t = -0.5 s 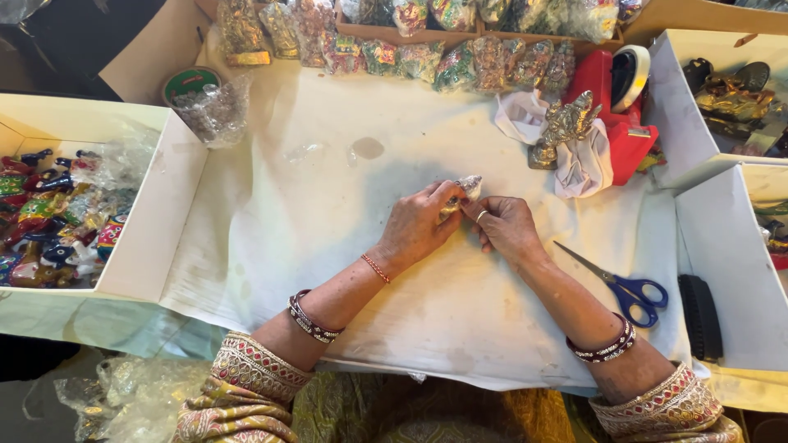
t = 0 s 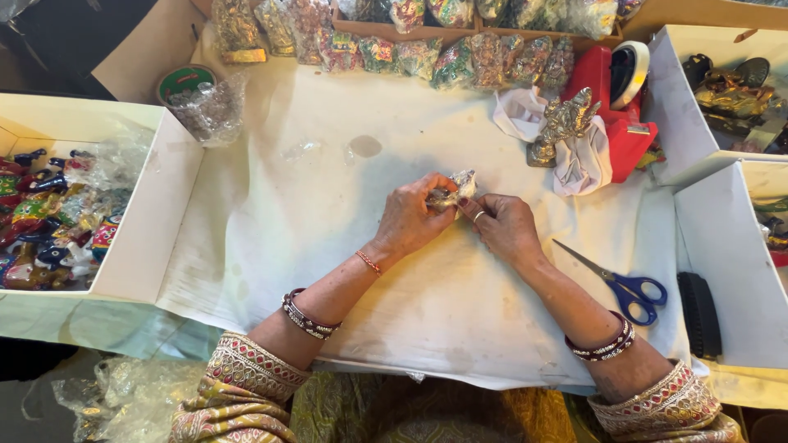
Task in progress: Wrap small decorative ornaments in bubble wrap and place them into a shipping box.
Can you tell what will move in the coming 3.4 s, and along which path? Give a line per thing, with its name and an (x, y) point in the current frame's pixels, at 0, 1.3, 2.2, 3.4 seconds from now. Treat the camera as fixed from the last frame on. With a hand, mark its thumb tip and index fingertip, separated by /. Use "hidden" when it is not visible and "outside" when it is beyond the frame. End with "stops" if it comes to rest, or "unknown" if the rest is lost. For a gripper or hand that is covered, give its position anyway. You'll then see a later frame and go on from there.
left hand: (454, 209)/(450, 187) (435, 179)/(440, 169) (440, 178)/(447, 179) (455, 209)/(453, 181)
right hand: (463, 202)/(471, 224) (468, 206)/(472, 203) (482, 194)/(484, 175) (480, 191)/(481, 188)

